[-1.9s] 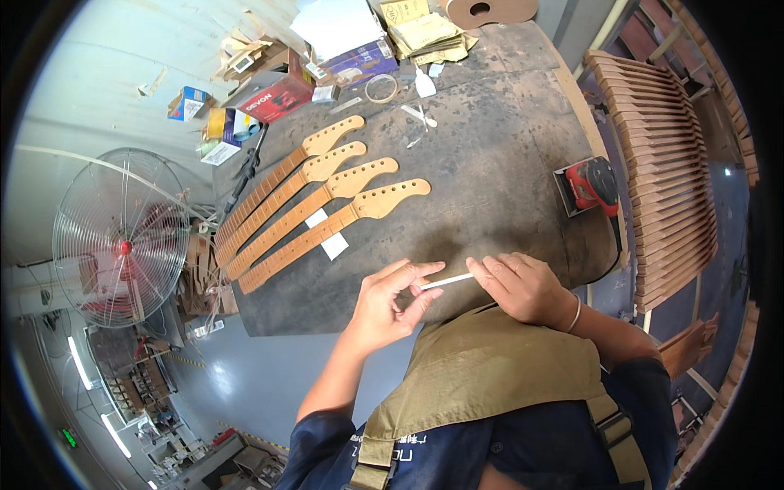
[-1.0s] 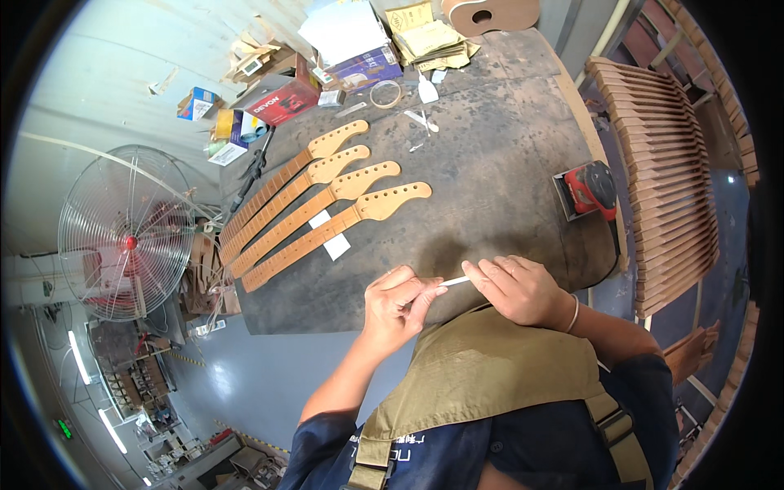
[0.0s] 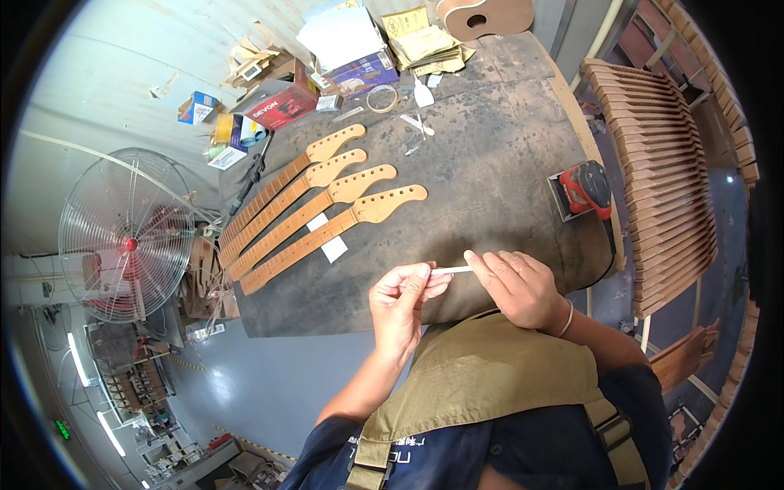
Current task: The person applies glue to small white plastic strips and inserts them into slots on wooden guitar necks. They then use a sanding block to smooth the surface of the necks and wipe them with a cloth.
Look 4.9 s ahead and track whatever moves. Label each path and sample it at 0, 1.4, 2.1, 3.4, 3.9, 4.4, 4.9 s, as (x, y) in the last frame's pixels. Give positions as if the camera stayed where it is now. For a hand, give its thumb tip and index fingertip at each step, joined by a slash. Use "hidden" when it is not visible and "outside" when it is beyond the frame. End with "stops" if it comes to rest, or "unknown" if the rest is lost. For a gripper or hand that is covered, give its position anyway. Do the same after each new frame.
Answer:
thin white plastic strip: (463, 269) (461, 255) (452, 259) (418, 246) (457, 283) (462, 278) (450, 258)
left hand: (423, 269)/(431, 265) (398, 248)/(429, 238) (436, 252)/(436, 241) (401, 233)/(403, 219) (450, 266)/(458, 252) (461, 265)/(465, 251) (450, 239)/(450, 228)
right hand: (490, 278)/(477, 252) (488, 268)/(476, 243) (461, 278)/(459, 247) (456, 304)/(447, 239) (450, 239)/(433, 232) (455, 235)/(442, 235) (452, 217)/(442, 215)

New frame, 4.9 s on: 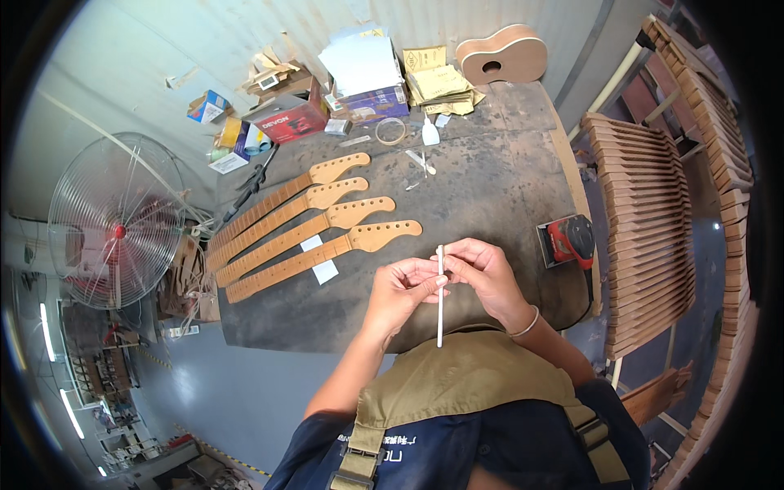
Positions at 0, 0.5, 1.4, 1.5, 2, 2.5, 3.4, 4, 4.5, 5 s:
thin white plastic strip: (441, 295) (438, 281) (428, 268) (423, 265) (409, 261) (407, 261) (413, 264) stops
small white glue bottle: (430, 132) (430, 132) (430, 132) (430, 132) (427, 139) (443, 208) (441, 219) (442, 225) (442, 239) (455, 211)
left hand: (443, 278)/(444, 268) (439, 263)/(443, 255) (426, 250)/(429, 242) (422, 247)/(425, 239) (407, 244)/(409, 236) (405, 243)/(406, 235) (415, 246)/(414, 235) stops
right hand: (448, 258)/(438, 255) (447, 247)/(439, 247) (444, 202)/(443, 202) (442, 172)/(445, 169) (426, 144)/(438, 132) (444, 215)/(442, 204) (450, 230)/(446, 212) (457, 236)/(443, 219) (460, 251)/(442, 232) (461, 219)/(459, 206)

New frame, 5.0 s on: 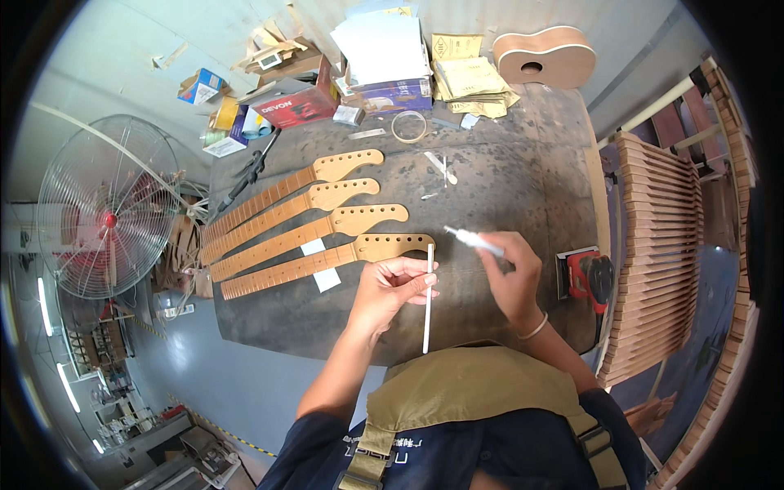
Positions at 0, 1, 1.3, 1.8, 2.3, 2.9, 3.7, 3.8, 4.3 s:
thin white plastic strip: (429, 299) (453, 353) (452, 362) (447, 364) (452, 352) (449, 354) stops
small white glue bottle: (478, 241) (489, 216) stops
left hand: (430, 278)/(433, 265) (456, 337)/(461, 324) (457, 347)/(462, 335) (455, 352)/(456, 336) (471, 344)/(469, 335) (471, 346)/(473, 338) (472, 347)/(475, 339) (472, 347)/(475, 339) (466, 345)/(469, 337)
right hand: (483, 249)/(483, 236) (474, 307)/(435, 309) (474, 319)/(441, 319) (470, 322)/(447, 321) (483, 327)/(466, 318) (483, 336)/(478, 323) (486, 334)/(481, 329) stops

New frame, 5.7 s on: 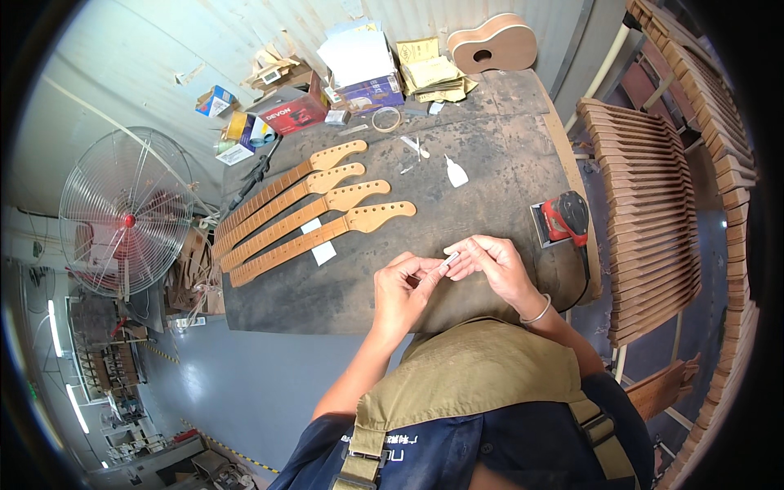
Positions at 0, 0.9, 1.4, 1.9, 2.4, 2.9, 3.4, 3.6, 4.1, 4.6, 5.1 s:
thin white plastic strip: (426, 279) (432, 274) (434, 271) (433, 271) (430, 270) (428, 265) (420, 240) (415, 235) (410, 226) (418, 244) (416, 248)
left hand: (441, 271)/(443, 264) (430, 285)/(427, 269) (428, 281)/(433, 269) (427, 279)/(429, 270) (424, 277)/(427, 268) (419, 271)/(422, 262) (416, 247)/(419, 242) (405, 235)/(415, 233) (404, 232)/(411, 223) (412, 252)/(420, 241) (411, 256)/(415, 246)
right hand: (467, 243)/(448, 251) (463, 253)/(460, 251) (450, 265)/(449, 255) (448, 266)/(447, 254) (446, 262)/(443, 252) (458, 234)/(452, 223) (460, 178)/(469, 161) (457, 175)/(464, 164) (423, 233)/(424, 232) (424, 252)/(421, 250) (419, 272)/(420, 266)

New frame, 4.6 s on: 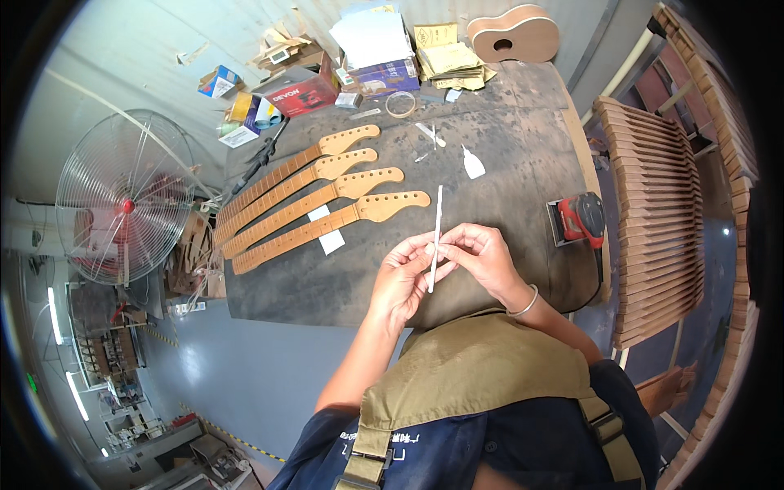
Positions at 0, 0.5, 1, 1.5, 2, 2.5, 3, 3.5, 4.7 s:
thin white plastic strip: (436, 239) (433, 243) (435, 242) (443, 229) (443, 216) (435, 209) (433, 208) (424, 214) (428, 209)
small white glue bottle: (473, 165) (473, 165) (473, 165) (473, 165) (473, 165) (473, 165) (468, 174) (469, 190) (466, 220)
left hand: (429, 247)/(437, 236) (428, 251)/(432, 241) (428, 247)/(433, 237) (437, 241)/(443, 233) (439, 228)/(442, 218) (433, 222)/(434, 213) (429, 220)/(432, 212) (421, 227)/(423, 223) (426, 222)/(429, 217)
right hand: (442, 247)/(438, 245) (436, 268)/(437, 262) (438, 266)/(438, 262) (445, 251)/(444, 251) (447, 233)/(447, 234) (478, 164)/(486, 153) (470, 178)/(474, 169) (469, 195)/(469, 188) (465, 235)/(469, 220)

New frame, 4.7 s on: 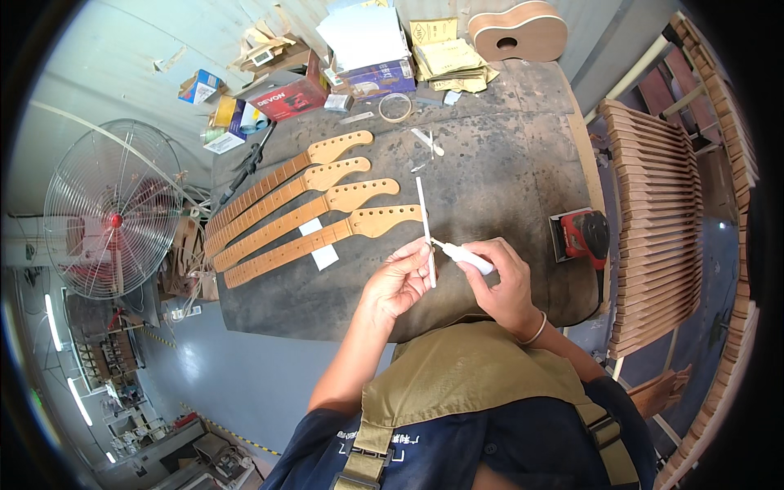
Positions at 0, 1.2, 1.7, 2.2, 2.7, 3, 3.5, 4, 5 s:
thin white plastic strip: (426, 232) (429, 230) (427, 228) (430, 228) (426, 225) (422, 223) (418, 218) (423, 218) (468, 241)
small white glue bottle: (468, 257) (464, 262) (465, 269) (467, 268) (464, 280) (462, 284) (468, 275) (481, 159) (487, 167)
left hand: (424, 246)/(427, 240) (426, 245)/(430, 237) (424, 242)/(429, 236) (426, 243)/(431, 236) (422, 242)/(426, 232) (418, 240)/(422, 230) (414, 231)/(418, 226) (417, 232)/(422, 224) (449, 282)/(446, 263)
right hand: (466, 263)/(470, 249) (475, 268)/(465, 257) (475, 283)/(464, 268) (475, 286)/(466, 268) (474, 294)/(463, 283) (472, 297)/(462, 288) (478, 282)/(477, 272) (485, 166)/(494, 154) (462, 254)/(449, 251)

